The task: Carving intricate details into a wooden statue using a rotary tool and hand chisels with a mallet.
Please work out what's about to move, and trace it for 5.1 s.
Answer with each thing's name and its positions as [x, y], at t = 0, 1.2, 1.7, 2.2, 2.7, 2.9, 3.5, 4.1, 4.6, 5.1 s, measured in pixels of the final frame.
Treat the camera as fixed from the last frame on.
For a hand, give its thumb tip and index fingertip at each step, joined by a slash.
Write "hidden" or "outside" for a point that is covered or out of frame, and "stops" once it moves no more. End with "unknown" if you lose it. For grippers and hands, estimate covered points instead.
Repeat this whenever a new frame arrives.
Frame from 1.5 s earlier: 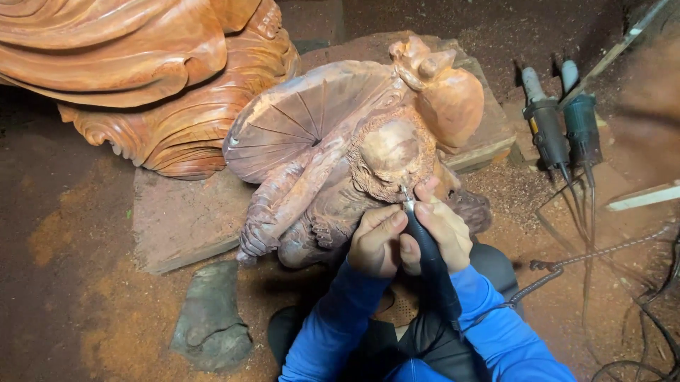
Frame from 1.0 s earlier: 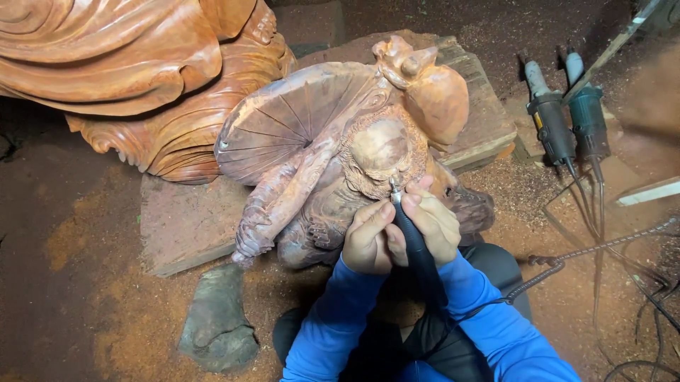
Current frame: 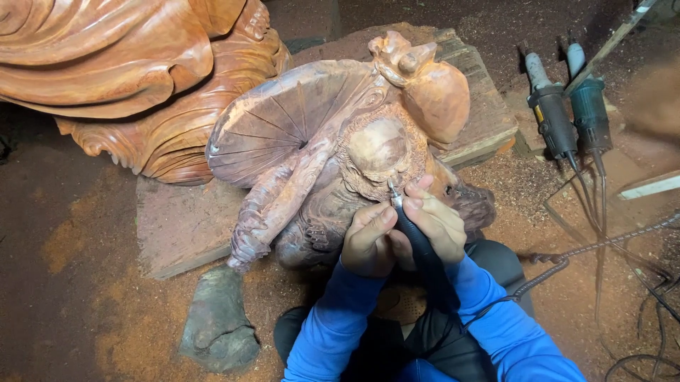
dark pen-style rotary carving tool: [423, 250] [424, 250] [426, 250] [426, 251] [459, 252] [477, 246] [474, 243] [486, 232] [491, 238] [489, 240]
left hand: [338, 209]/[340, 222] [333, 221]/[338, 230] [331, 220]/[338, 227] [380, 205]/[392, 212] [414, 206]/[430, 210] [427, 206]/[445, 209] [414, 198]/[433, 209] [424, 205]/[440, 203] [429, 192]/[451, 197] [425, 192]/[453, 200]
right hand: [385, 233]/[405, 204] [384, 232]/[405, 203] [385, 230]/[405, 202] [386, 231]/[405, 203] [426, 250]/[434, 210] [442, 242]/[444, 204] [422, 232]/[427, 196] [453, 226]/[442, 195] [443, 219]/[434, 195] [442, 216]/[434, 190]

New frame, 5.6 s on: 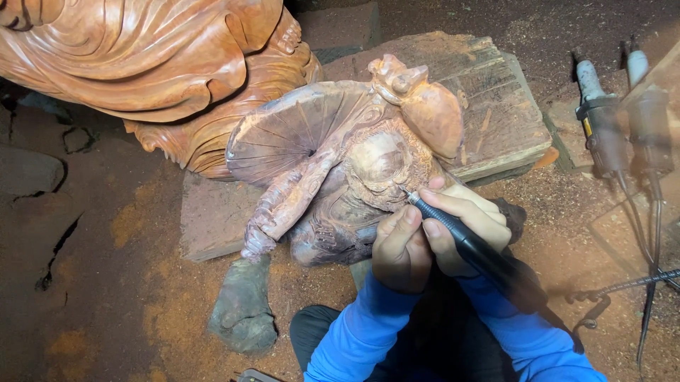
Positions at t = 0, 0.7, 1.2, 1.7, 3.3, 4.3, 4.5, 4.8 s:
dark pen-style rotary carving tool: [471, 246] [470, 244] [472, 245] [473, 244] [441, 261] [436, 263] [433, 264] [432, 272]
left hand: [413, 197]/[436, 206] [413, 194]/[435, 203] [414, 195]/[437, 207] [417, 199]/[438, 217] [400, 217]/[418, 226] [399, 210]/[414, 228] [399, 210]/[411, 228] [399, 221]/[393, 248]
right hand: [424, 221]/[418, 197] [423, 219]/[420, 195] [426, 221]/[423, 198] [428, 223]/[431, 197] [399, 240]/[405, 224] [396, 232]/[405, 209] [389, 234]/[403, 210] [390, 248]/[402, 219]

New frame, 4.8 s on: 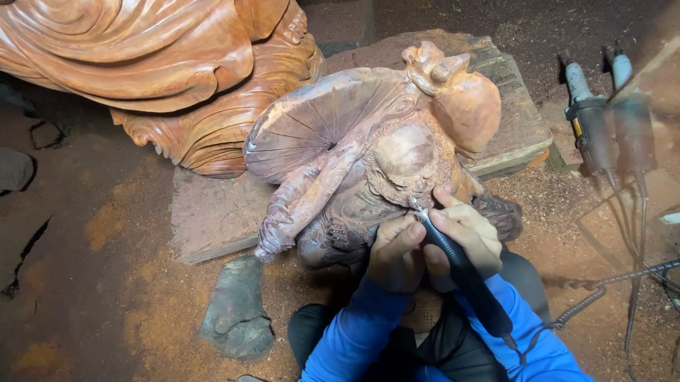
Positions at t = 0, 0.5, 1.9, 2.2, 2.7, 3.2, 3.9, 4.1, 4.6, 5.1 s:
dark pen-style rotary carving tool: [461, 268] [473, 304] [623, 228] [592, 200] [557, 215] [528, 219] [522, 213] [527, 211] [548, 230] [518, 239]
left hand: [422, 217]/[416, 245] [428, 252]/[445, 248] [535, 220]/[543, 198] [499, 191]/[519, 174] [480, 207]/[493, 186] [477, 211]/[487, 185] [472, 199]/[480, 171] [480, 195]/[488, 167] [499, 217]/[513, 199] [460, 221]/[478, 206]
right hand: [419, 245]/[430, 214] [425, 269]/[425, 243] [571, 225]/[555, 204] [554, 192]/[531, 177] [558, 226]/[520, 189] [519, 236]/[496, 206] [506, 226]/[487, 199] [510, 228]/[491, 199] [558, 243]/[517, 210] [508, 246]/[487, 211]

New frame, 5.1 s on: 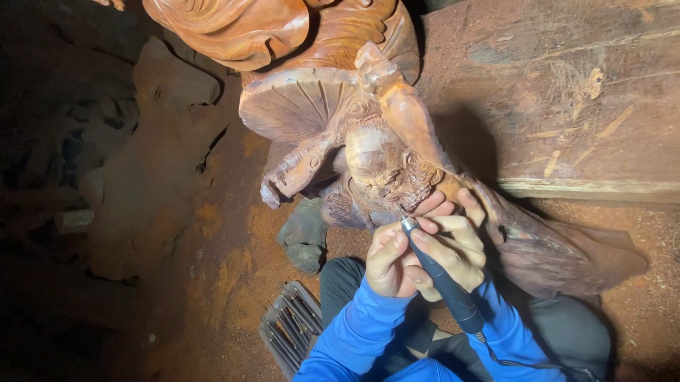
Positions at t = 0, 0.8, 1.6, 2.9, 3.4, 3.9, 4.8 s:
dark pen-style rotary carving tool: [443, 276] [437, 267] [436, 270] [472, 289] [457, 252] [456, 248] [404, 299]
left hand: [401, 233]/[433, 226] [401, 229]/[432, 218] [403, 222]/[432, 209] [421, 247]/[446, 232] [413, 216]/[436, 198] [412, 214]/[434, 197] [390, 261]/[414, 268]
right hand: [407, 275]/[414, 235] [407, 267]/[412, 235] [401, 259]/[413, 232] [463, 319]/[450, 249] [443, 266]/[430, 226] [443, 258]/[430, 223] [409, 277]/[402, 271]

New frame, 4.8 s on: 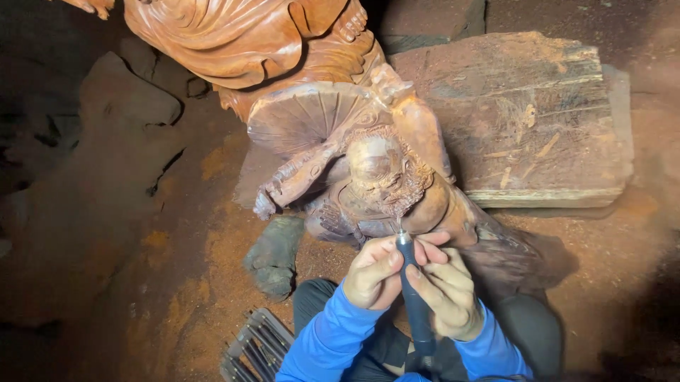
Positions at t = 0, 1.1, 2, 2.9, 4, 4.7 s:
dark pen-style rotary carving tool: [414, 291] [399, 244] [374, 251] [352, 291] [364, 300] [366, 298]
left hand: [402, 255]/[421, 262] [391, 222]/[412, 224] [361, 228]/[383, 231] [332, 265]/[361, 269] [360, 297]/[374, 313] [362, 294]/[378, 311]
right hand: [413, 273]/[410, 265] [396, 267]/[421, 233] [371, 276]/[390, 241] [363, 320]/[377, 288] [461, 362]/[492, 339] [453, 354]/[484, 331]

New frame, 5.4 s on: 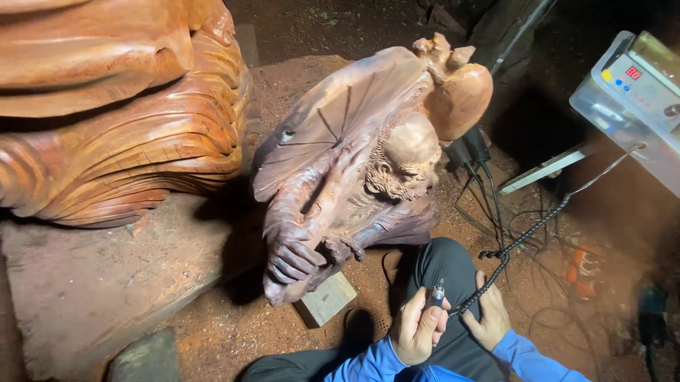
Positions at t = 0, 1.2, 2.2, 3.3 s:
dark pen-style rotary carving tool: [432, 308] [474, 236] [482, 261] [435, 323]
left hand: [437, 306]/[447, 311] [476, 218]/[473, 204] [495, 243]/[490, 224] [441, 309]/[448, 297]
right hand: [461, 309]/[478, 274] [468, 255]/[464, 220] [473, 280]/[467, 244] [461, 373]/[446, 360]

